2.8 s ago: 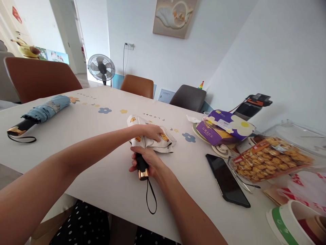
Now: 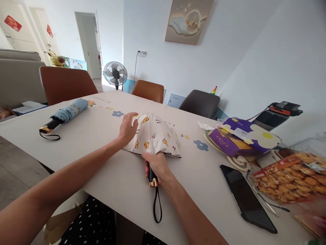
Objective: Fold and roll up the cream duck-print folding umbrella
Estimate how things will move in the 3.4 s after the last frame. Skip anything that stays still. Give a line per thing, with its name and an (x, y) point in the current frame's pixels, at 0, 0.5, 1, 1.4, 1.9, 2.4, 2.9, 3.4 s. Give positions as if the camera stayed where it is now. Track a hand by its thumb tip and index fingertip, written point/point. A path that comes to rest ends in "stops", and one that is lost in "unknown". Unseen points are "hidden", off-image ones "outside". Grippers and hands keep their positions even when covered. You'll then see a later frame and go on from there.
cream duck-print folding umbrella: (151, 141) (154, 141) (154, 137) (153, 138) (147, 143) (161, 139) (152, 140) (158, 142)
left hand: (136, 122)/(138, 116) (152, 127)/(151, 125) (152, 126)/(163, 139) (151, 127)/(160, 139) (131, 114)/(142, 121) (147, 124)/(148, 131) (153, 133)/(154, 135) (148, 129)/(144, 124)
right hand: (143, 156)/(147, 159) (140, 159)/(142, 160) (148, 149)/(151, 158) (146, 149)/(149, 161) (136, 160)/(142, 165) (145, 150)/(148, 157) (136, 153)/(139, 152) (140, 150)/(142, 154)

